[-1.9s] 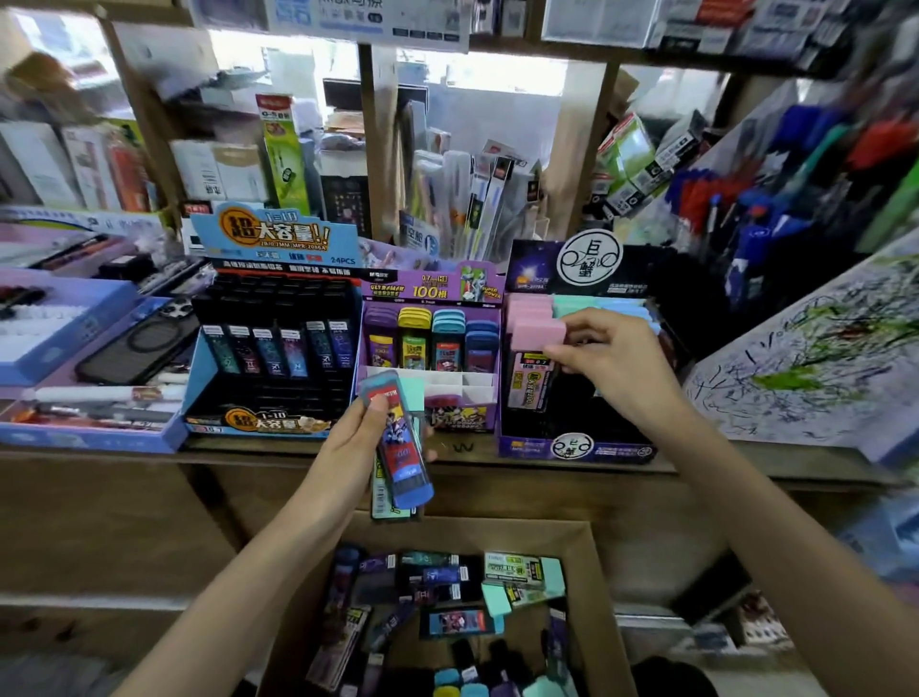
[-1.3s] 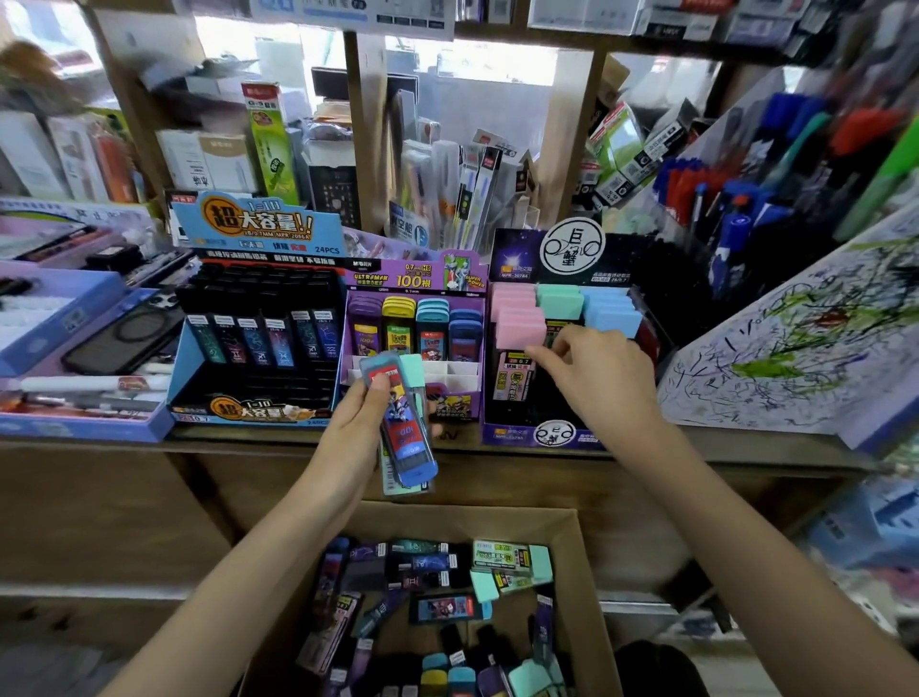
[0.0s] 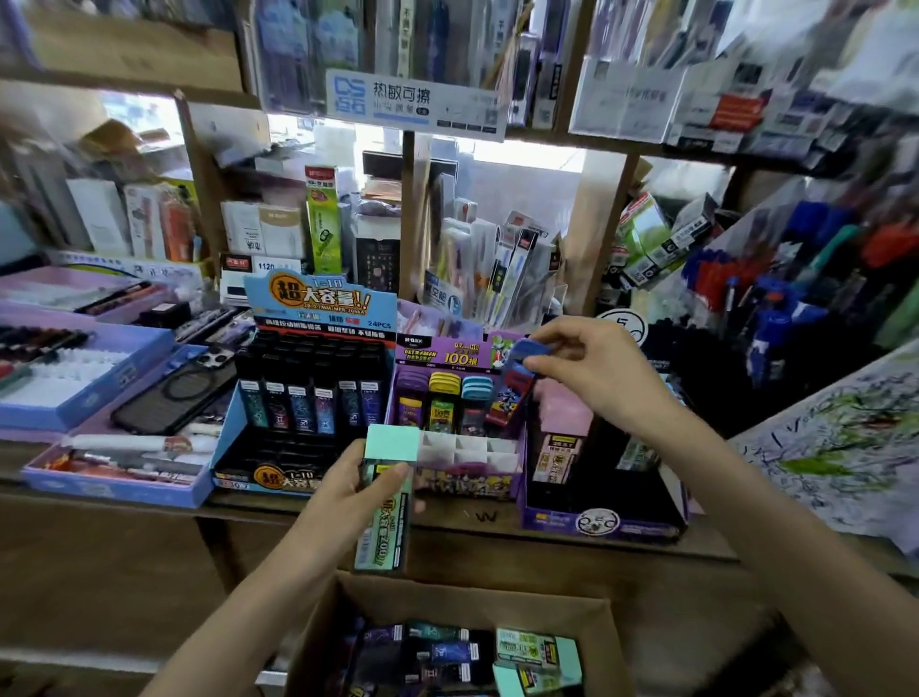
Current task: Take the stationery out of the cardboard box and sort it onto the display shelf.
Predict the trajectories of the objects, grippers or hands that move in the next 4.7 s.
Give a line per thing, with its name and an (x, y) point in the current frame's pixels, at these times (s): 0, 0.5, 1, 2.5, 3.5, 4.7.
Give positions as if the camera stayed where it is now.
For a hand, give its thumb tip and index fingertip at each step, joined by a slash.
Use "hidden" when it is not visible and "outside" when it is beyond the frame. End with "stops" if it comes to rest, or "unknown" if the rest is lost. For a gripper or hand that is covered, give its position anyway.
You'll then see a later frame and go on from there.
dark blue lead case with red label: (514, 384) (508, 412) hidden (505, 416) stops
mint-capped wide lead case: (385, 497) (403, 496) (412, 494) (601, 413) (596, 419) (596, 419)
left hand: (403, 462)/(406, 444) (420, 463)/(426, 442) (433, 465)/(438, 443) (528, 484)/(511, 452) (518, 494)/(509, 457) outside
right hand: (521, 364)/(519, 351) (498, 393)/(504, 375) (453, 427)/(458, 402) (616, 392)/(609, 379) (621, 413)/(618, 370) outside

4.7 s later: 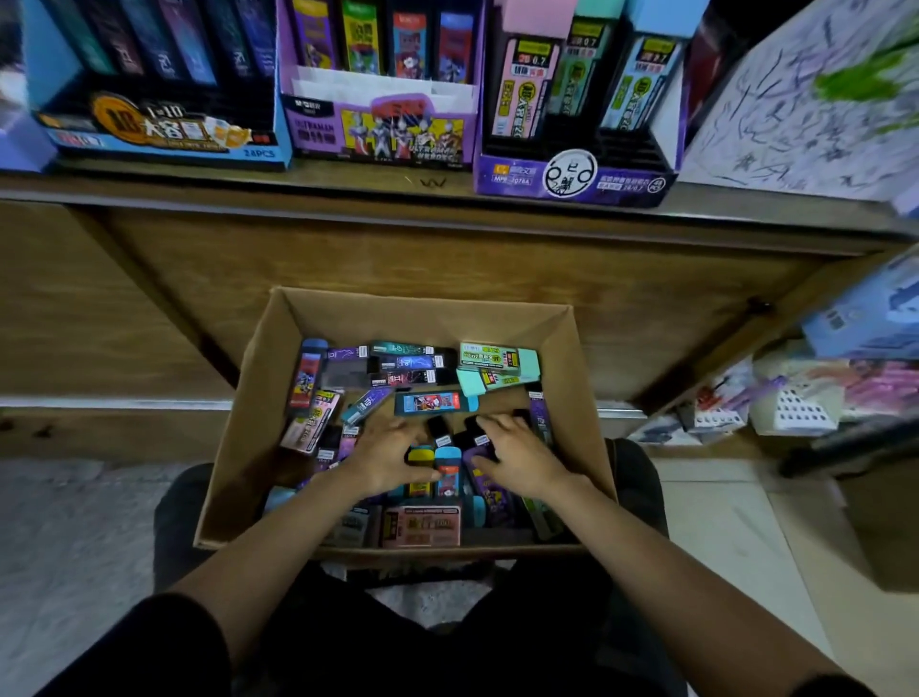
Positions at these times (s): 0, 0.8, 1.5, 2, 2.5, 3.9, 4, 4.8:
purple cartoon lead case: (488, 486) (476, 488) (485, 424) (444, 456) (425, 402) outside (310, 19) (297, 2)
yellow lead case: (419, 473) (400, 473) (400, 457) (401, 446) (382, 375) (142, 185) (138, 188) (193, 159)
light blue cartoon lead case: (448, 474) (448, 474) (427, 447) (423, 424) (412, 349) (238, 192) (235, 194) (286, 171)
slim purple lead tube with black cap: hidden hidden (500, 365) (449, 400) (440, 332) (219, 191) (215, 194) (273, 160)
left hand: (441, 471)/(431, 436) (421, 479)/(413, 463) (408, 440)/(399, 433) (413, 426)/(408, 413) (428, 361)/(439, 353) (207, 147)/(228, 134) (198, 147)/(224, 139) (249, 108)/(274, 99)
right hand: (469, 453)/(475, 410) (452, 479)/(462, 456) (484, 400)/(484, 387) (435, 432)/(437, 421) (429, 361)/(422, 349) outside outside (267, 75)/(278, 58)

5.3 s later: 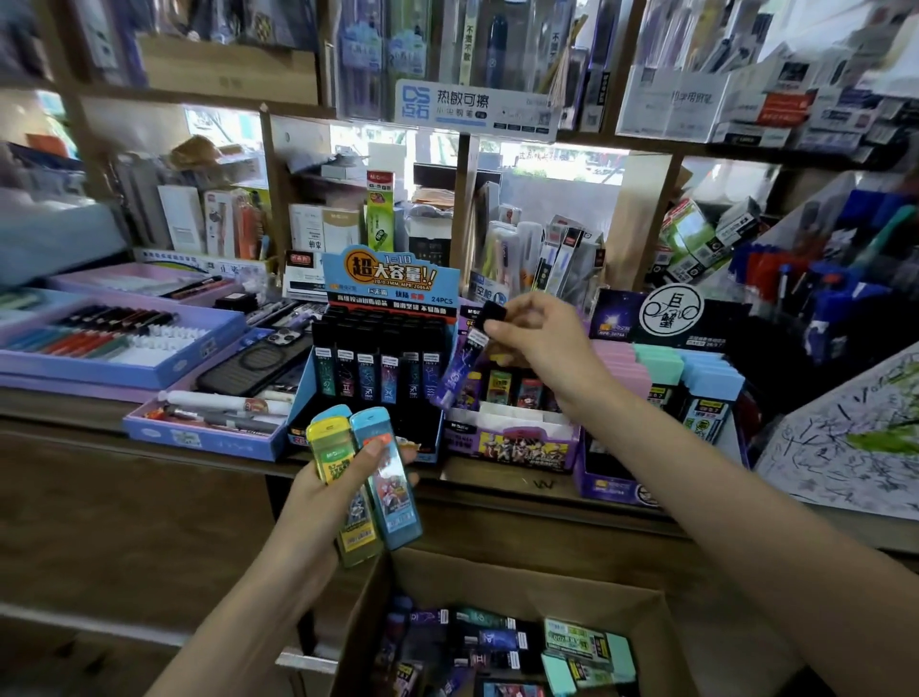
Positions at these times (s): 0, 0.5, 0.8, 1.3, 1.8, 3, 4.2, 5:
yellow lead case: (343, 489) (306, 507) (308, 509) (346, 505) (442, 491) (430, 505) (467, 367) (507, 374)
light blue cartoon lead case: (386, 479) (348, 492) (350, 497) (390, 499) (509, 475) (534, 387) hidden hidden
light blue cartoon lead case: hidden hidden hidden hidden (466, 498) (455, 496) (536, 385) (535, 391)
slim purple lead tube with black cap: (467, 355) (435, 368) stops
left hand: (379, 445)/(391, 431) (339, 461)/(354, 442) (340, 466)/(357, 446) (386, 466)/(401, 446) (482, 460)/(482, 445) (473, 476)/(476, 461) (474, 318)/(486, 319) (516, 351)/(513, 339)
right hand: (486, 328)/(501, 319) (417, 340)/(422, 329) (416, 351)/(425, 348) (386, 401)/(391, 430) (507, 415)/(509, 411) (524, 360)/(529, 339) (542, 360)/(547, 354) (546, 377)/(538, 359)

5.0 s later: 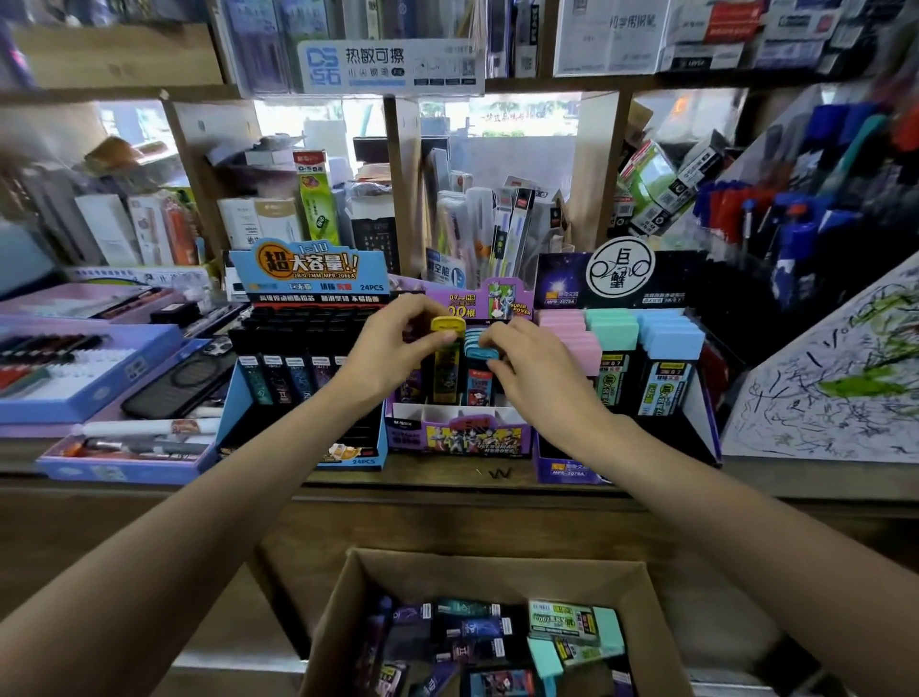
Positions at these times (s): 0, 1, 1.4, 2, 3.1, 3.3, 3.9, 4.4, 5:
mint-capped wide lead case: hidden outside outside outside outside (604, 657) (644, 351) (624, 362) (621, 359)
mint-capped wide lead case: hidden hidden hidden hidden outside (548, 651) (524, 507) stops
pink-capped wide lead case: hidden outside outside outside outside (516, 675) (496, 530) stops
light blue cartoon lead case: hidden outside outside outside (517, 635) (533, 575) (508, 432) (503, 430) (509, 424)
left hand: (452, 333)/(449, 321) outside outside outside outside/(527, 660) (555, 660)/(540, 603) (526, 510)/(510, 460) (521, 509)/(508, 458) (527, 504)/(515, 454)
right hand: (487, 358)/(477, 339) outside outside outside (574, 660)/(555, 647) (609, 596)/(595, 595) (651, 327)/(651, 316) (635, 345)/(638, 316) (627, 333)/(631, 314)

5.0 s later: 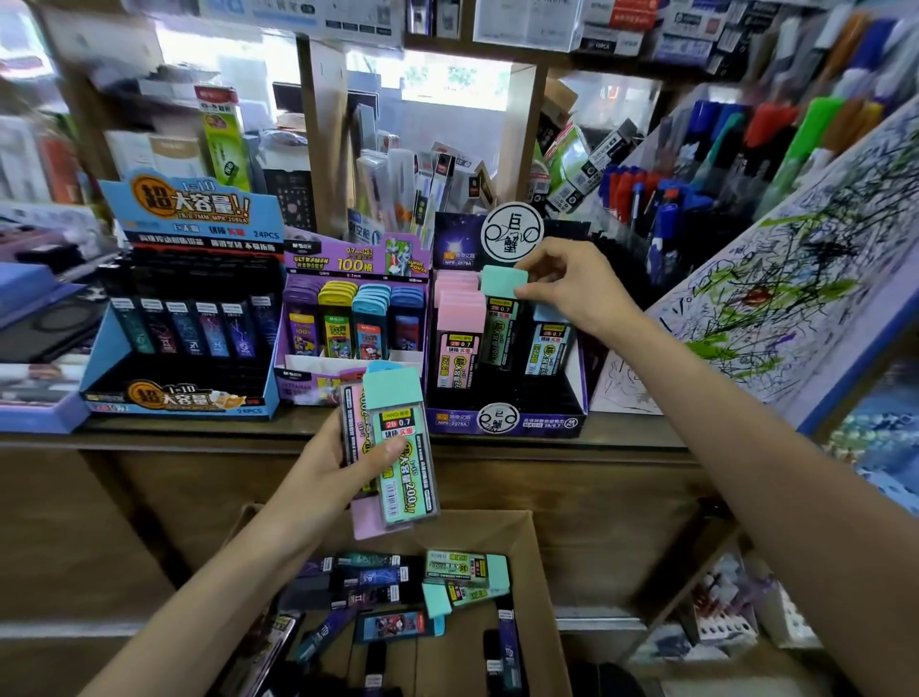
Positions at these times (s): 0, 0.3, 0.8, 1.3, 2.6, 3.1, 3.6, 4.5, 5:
mint-capped wide lead case: (401, 446) (408, 442) (405, 435) (420, 438) (432, 430) (463, 377) (506, 320) (494, 345) (494, 345)
pink-capped wide lead case: (359, 460) (367, 455) (363, 449) (379, 450) (391, 442) (405, 420) (377, 422) (390, 428) (354, 420)
light blue cartoon lead case: (381, 368) (390, 363) (387, 357) (403, 358) (412, 350) (409, 335) (386, 340) (406, 348) (318, 368)
left hand: (398, 445)/(395, 401) (406, 443)/(402, 401) (402, 436)/(397, 393) (419, 437)/(412, 392) (429, 429)/(424, 386) (397, 378)/(417, 368) (372, 379)/(390, 373) (391, 383)/(408, 373) (334, 387)/(331, 376)
right hand: (514, 296)/(518, 277) (516, 297)/(520, 278) (518, 294)/(520, 279) (512, 296)/(511, 279) (451, 342)/(453, 356) (476, 325)/(487, 321) (520, 294)/(523, 281) (483, 314)/(509, 354) (382, 460)/(379, 453)

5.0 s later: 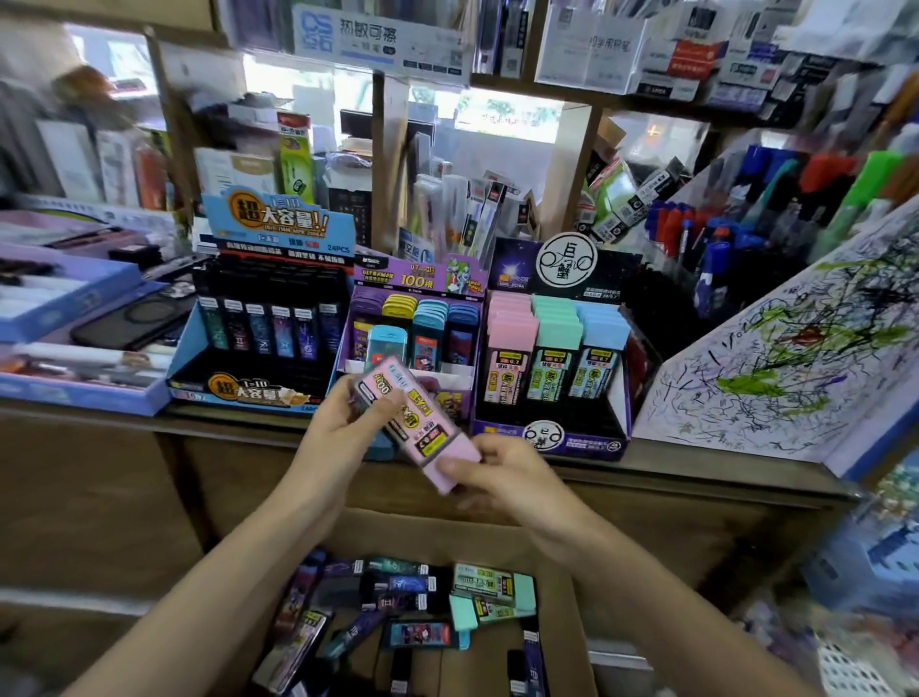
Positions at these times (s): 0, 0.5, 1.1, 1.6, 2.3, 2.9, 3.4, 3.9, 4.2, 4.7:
pink-capped wide lead case: (418, 424) (501, 384) (504, 362) (505, 381) stops
light blue cartoon lead case: (385, 374) (451, 430) (396, 439) (408, 440) (461, 337) (431, 334) (429, 346) stops
left hand: (400, 392)/(396, 382) (471, 434)/(471, 422) (398, 432)/(407, 429) (411, 431)/(420, 426) (393, 402)/(391, 378) (349, 392)/(330, 361) (324, 417)/(328, 383) (338, 664)/(340, 620) outside/(349, 671) outside/(373, 670)
right hand: (439, 464)/(434, 458) (534, 344)/(541, 326) (509, 332)/(510, 317) (519, 343)/(532, 330) (472, 311)/(483, 295) (430, 313)/(437, 292) (436, 348)/(437, 323) (449, 654)/(447, 637) outside outside

